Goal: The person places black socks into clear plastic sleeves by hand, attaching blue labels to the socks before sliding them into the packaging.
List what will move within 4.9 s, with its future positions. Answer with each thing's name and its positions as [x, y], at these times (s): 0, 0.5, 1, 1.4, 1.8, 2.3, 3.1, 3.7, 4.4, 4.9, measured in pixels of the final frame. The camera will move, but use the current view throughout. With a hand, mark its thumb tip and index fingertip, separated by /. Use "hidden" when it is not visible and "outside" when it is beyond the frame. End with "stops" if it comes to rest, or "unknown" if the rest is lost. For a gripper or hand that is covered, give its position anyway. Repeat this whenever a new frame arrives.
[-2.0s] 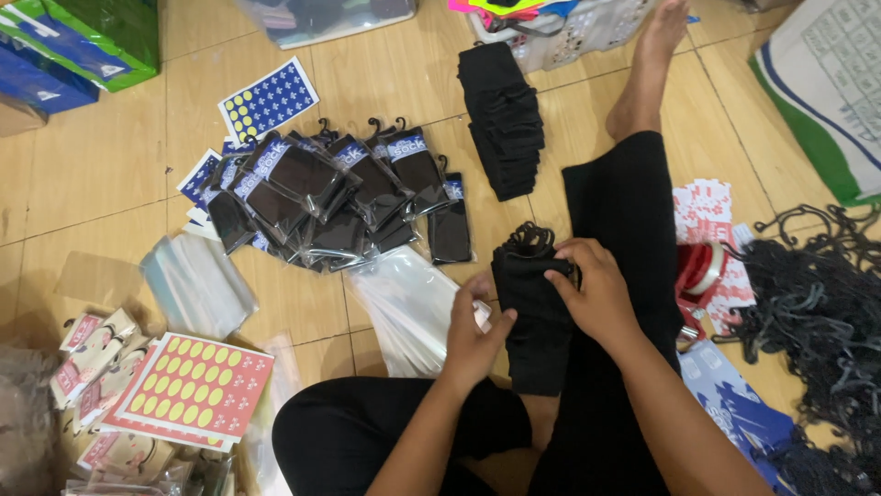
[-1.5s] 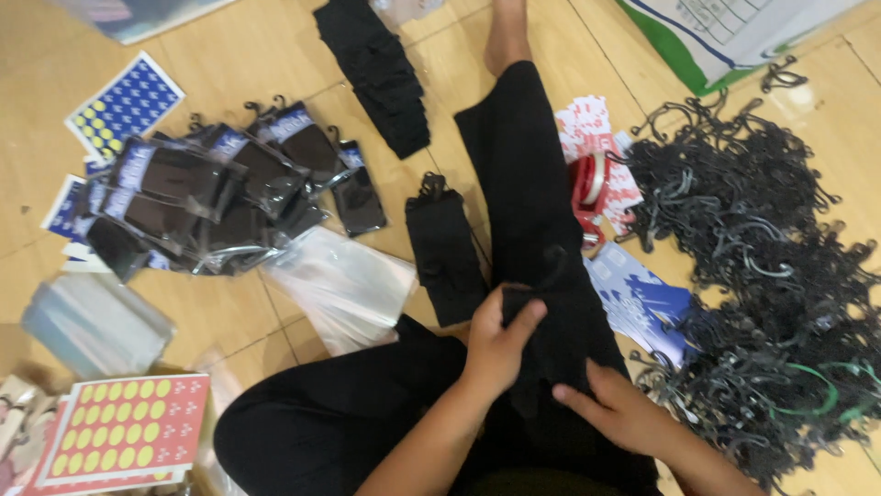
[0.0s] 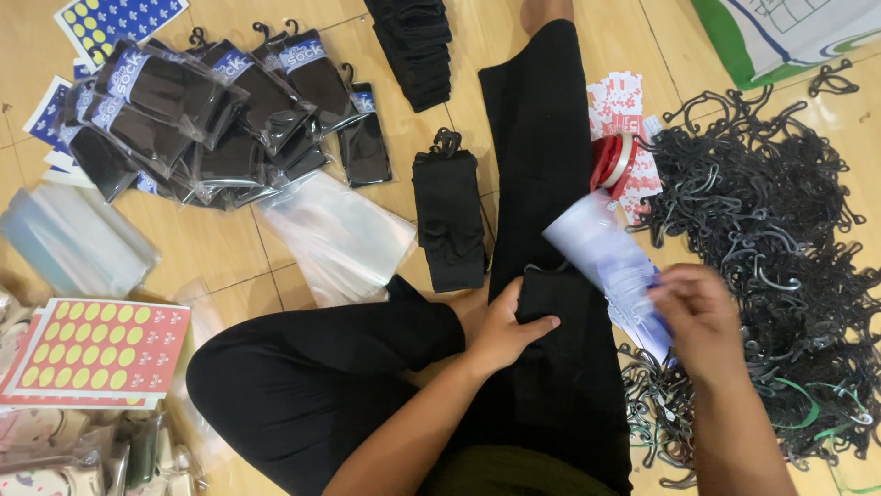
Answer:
black socks with hanger hook: [553, 339] [554, 340] [563, 345] [585, 349] [567, 353] [554, 351] [558, 358] [567, 365] [567, 366] [572, 370]
blue paper sock label: [611, 269] [550, 309] [544, 316] [570, 314] [568, 326] [553, 321] [552, 339] [566, 349] [565, 349] [577, 348]
left hand: [554, 324]/[544, 280] [541, 309]/[527, 294] [540, 309]/[544, 281] [533, 354]/[523, 312] [566, 337]/[568, 319] [550, 327]/[548, 304] [557, 346]/[558, 323] [564, 369]/[562, 348] stops
right hand: [656, 298]/[663, 278] [590, 299]/[626, 282] [577, 323]/[580, 305] [605, 332]/[615, 312] [582, 337]/[583, 316] [608, 185]/[632, 178] [635, 196]/[629, 193] [623, 198]/[619, 197] [618, 195]/[629, 192] [610, 252]/[613, 249]

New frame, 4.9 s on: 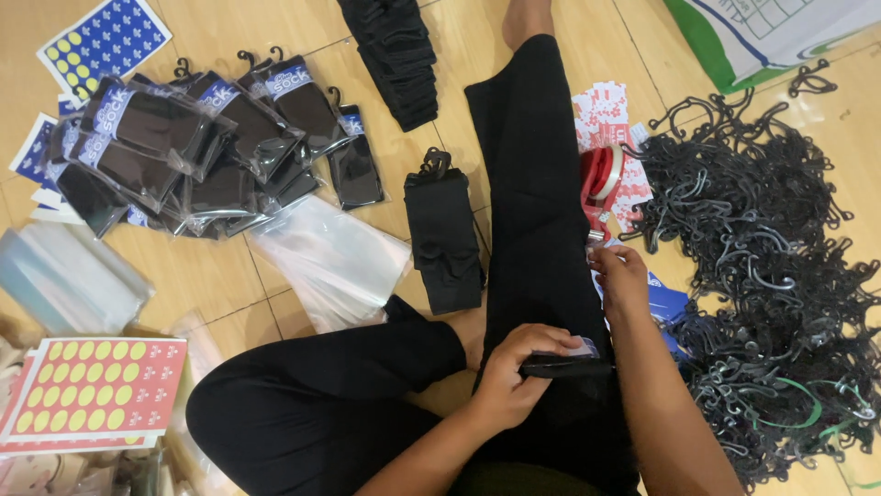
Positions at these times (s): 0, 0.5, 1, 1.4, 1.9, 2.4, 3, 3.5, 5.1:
black socks with hanger hook: [567, 372] [573, 390] [561, 388] [667, 329] [576, 315] [581, 322] [514, 353] [503, 334] [512, 324]
blue paper sock label: [569, 351] [573, 364] [566, 362] [661, 274] [566, 277] [574, 287] [514, 362] [496, 333] [479, 264]
clear plastic sleeve: hidden hidden hidden [337, 251] [337, 251] [339, 244] [384, 263] [396, 269] [466, 247]
left hand: [557, 370]/[561, 354] [571, 390]/[569, 382] [559, 384]/[558, 375] [330, 260]/[313, 248] [334, 258]/[292, 275] [300, 260]/[294, 262] [352, 252]/[357, 247] [366, 252]/[355, 251] [498, 299]/[477, 257]
right hand: [602, 252]/[605, 250] [608, 262]/[598, 258] [596, 382]/[576, 319] [674, 287]/[684, 266] [572, 273]/[582, 271] [588, 295]/[603, 255] [536, 366]/[515, 315] [523, 333]/[505, 285] [530, 340]/[536, 273]

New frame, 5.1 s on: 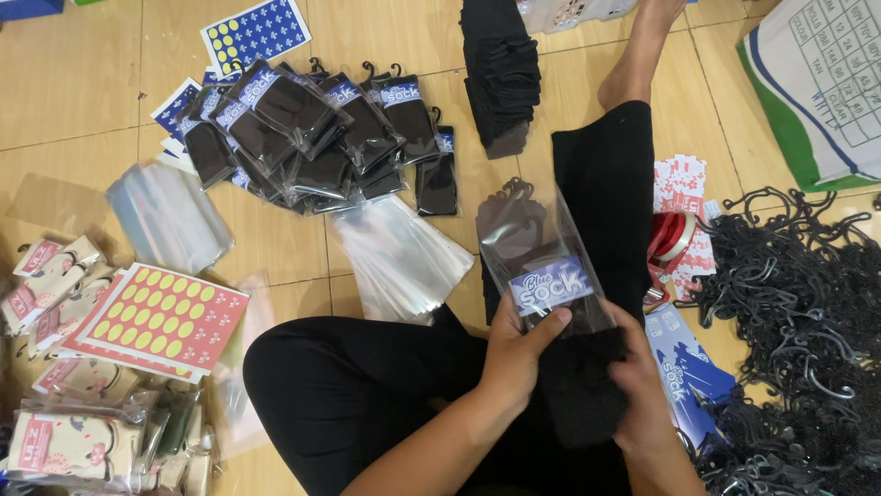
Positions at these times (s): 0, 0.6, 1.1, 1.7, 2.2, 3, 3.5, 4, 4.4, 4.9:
black socks with hanger hook: [571, 350] [673, 336] [716, 366] [609, 347] [605, 362] [604, 357] [613, 376] [621, 375] [540, 316] [545, 327]
blue paper sock label: [551, 287] [624, 269] [652, 312] [594, 269] [598, 335] [598, 349] [613, 376] [623, 378] [520, 276] [519, 274]
clear plastic sleeve: [541, 269] [623, 264] [684, 325] [606, 331] [605, 352] [605, 350] [613, 368] [624, 368] [540, 302] [544, 311]
left hand: [566, 319]/[550, 279] [583, 272]/[618, 263] [595, 294]/[627, 296] [595, 304]/[601, 281] [611, 353]/[610, 330] [618, 321]/[624, 306] [624, 345]/[626, 338] [628, 332]/[631, 316] [486, 206]/[491, 196] [476, 201]/[483, 201]
right hand: [584, 371]/[601, 309] [689, 476]/[723, 285] unknown

